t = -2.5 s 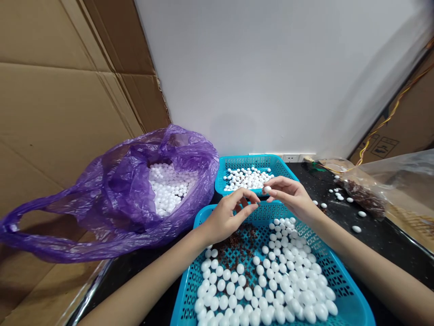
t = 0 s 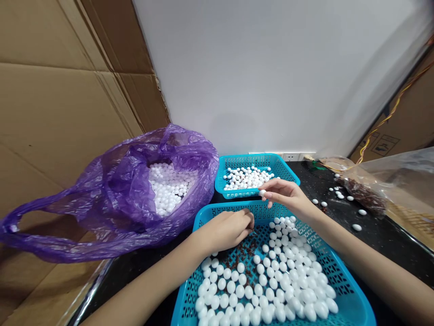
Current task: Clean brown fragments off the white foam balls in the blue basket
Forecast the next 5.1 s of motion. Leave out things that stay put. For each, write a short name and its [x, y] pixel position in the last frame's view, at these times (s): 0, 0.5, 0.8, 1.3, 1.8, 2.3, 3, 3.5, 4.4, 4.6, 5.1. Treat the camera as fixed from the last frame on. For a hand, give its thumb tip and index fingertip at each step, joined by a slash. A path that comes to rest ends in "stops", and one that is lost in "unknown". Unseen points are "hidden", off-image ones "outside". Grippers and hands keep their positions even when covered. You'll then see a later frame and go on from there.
white foam ball: [262, 192] [262, 192] [262, 193] [262, 193] [262, 193] [262, 193] [263, 196] [263, 198] [261, 200] stops
left hand: [249, 230]/[251, 232] [245, 235]/[248, 239] [246, 236]/[249, 236] [244, 235]/[251, 232] [243, 232]/[248, 234] [246, 228]/[249, 234] [258, 205]/[257, 207] stops
right hand: [265, 195]/[260, 191] [265, 196]/[260, 191] [264, 196]/[260, 191] [264, 196]/[260, 191] [264, 196]/[260, 191] [264, 196]/[260, 192] [267, 196]/[261, 193] [267, 199]/[262, 195] [265, 203]/[264, 199] stops

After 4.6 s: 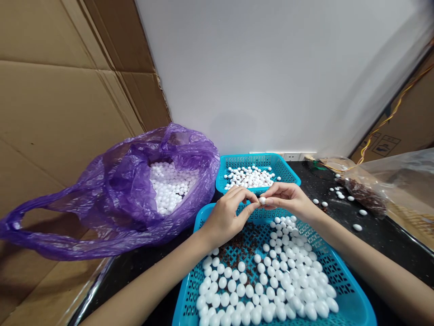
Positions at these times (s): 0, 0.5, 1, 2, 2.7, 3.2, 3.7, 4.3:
white foam ball: [262, 200] [262, 201] [260, 199] [263, 197] [262, 230] hidden hidden hidden
left hand: [258, 204]/[258, 206] [258, 204]/[257, 206] [260, 205]/[257, 205] [254, 203]/[254, 203] [245, 196]/[245, 196] [253, 219]/[256, 221] [248, 238]/[252, 239] [250, 239]/[256, 243]
right hand: [266, 203]/[265, 199] [265, 202]/[264, 200] [264, 200]/[261, 199] [266, 203]/[263, 194] [270, 232]/[261, 226] [266, 210]/[259, 208] [270, 251]/[265, 241] [270, 245]/[261, 241]

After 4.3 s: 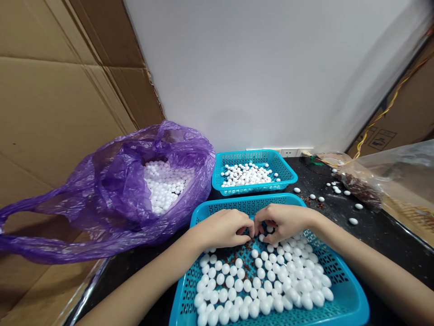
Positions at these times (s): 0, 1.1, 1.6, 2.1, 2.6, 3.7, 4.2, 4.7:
white foam ball: hidden [261, 218] [260, 197] [258, 199] [260, 197] [263, 194] [261, 192] [259, 190]
left hand: [247, 237]/[253, 240] [253, 219]/[254, 222] [255, 207]/[253, 202] [256, 205]/[251, 195] [255, 206]/[250, 195] [257, 208]/[252, 196] [256, 207]/[252, 195] [253, 203]/[250, 195]
right hand: [267, 241]/[258, 239] [264, 223]/[260, 226] [260, 200]/[257, 195] [260, 203]/[257, 196] [260, 201]/[259, 196] [259, 198]/[260, 198] [263, 183]/[259, 184] [260, 193]/[257, 186]

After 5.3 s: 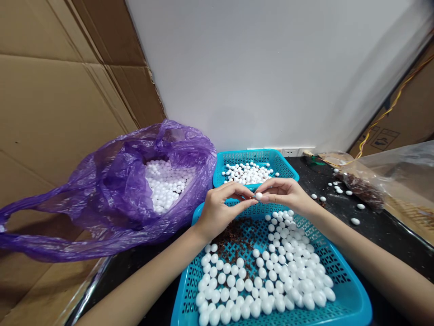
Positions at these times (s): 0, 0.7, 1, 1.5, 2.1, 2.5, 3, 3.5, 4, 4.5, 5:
white foam ball: [258, 196] [259, 197] [259, 197] [258, 199] [258, 201] [260, 193] [260, 201] [259, 206] [259, 202] [261, 208] [262, 210]
left hand: [255, 202]/[253, 199] [256, 204]/[253, 202] [256, 204]/[254, 203] [255, 204]/[256, 206] [255, 206]/[256, 209] [256, 201]/[255, 191] [257, 207]/[252, 200] [258, 211]/[249, 203] [259, 208]/[254, 201] [260, 214]/[266, 206] [259, 216]/[268, 208]
right hand: [262, 200]/[259, 194] [262, 201]/[259, 195] [262, 201]/[258, 195] [262, 203]/[258, 197] [262, 205]/[257, 199] [264, 197]/[259, 191] [264, 205]/[260, 198] [263, 210]/[260, 203] [263, 206]/[258, 200] [264, 209]/[263, 205] [264, 212]/[263, 207]

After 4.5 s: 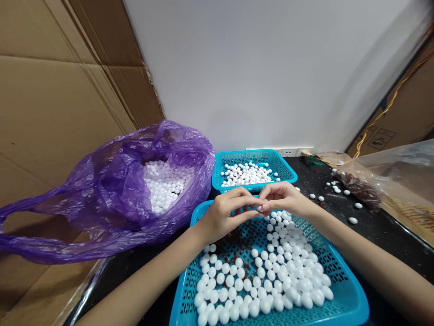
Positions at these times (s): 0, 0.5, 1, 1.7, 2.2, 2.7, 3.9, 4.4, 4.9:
white foam ball: [260, 208] [260, 210] [257, 207] [256, 204] [258, 207] [254, 216] hidden hidden hidden
left hand: [258, 215]/[265, 206] [258, 216]/[267, 208] [257, 213]/[264, 208] [256, 210]/[260, 205] [256, 213]/[264, 203] [248, 211]/[256, 210] [241, 220]/[249, 224] [243, 225]/[245, 226] [249, 226]/[250, 227]
right hand: [262, 209]/[261, 205] [263, 212]/[261, 207] [264, 193]/[260, 198] [264, 190]/[259, 199] [262, 205]/[257, 204] [259, 219]/[255, 216] [262, 231]/[257, 227] [269, 247]/[265, 241] [277, 247]/[266, 240]

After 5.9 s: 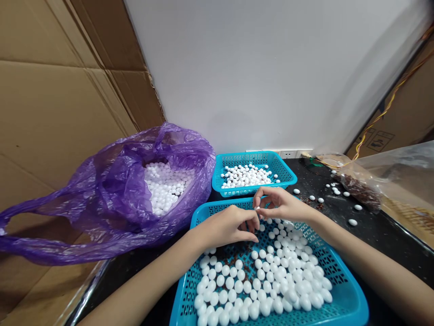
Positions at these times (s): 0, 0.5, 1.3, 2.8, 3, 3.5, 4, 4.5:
white foam ball: [258, 208] [258, 202] [257, 196] [258, 203] stops
left hand: [258, 242]/[256, 234] [260, 238]/[261, 236] [255, 209]/[254, 209] [256, 210]/[256, 212] stops
right hand: [258, 213]/[259, 208] [257, 205]/[256, 203] [261, 202]/[256, 194] [262, 205]/[256, 202] stops

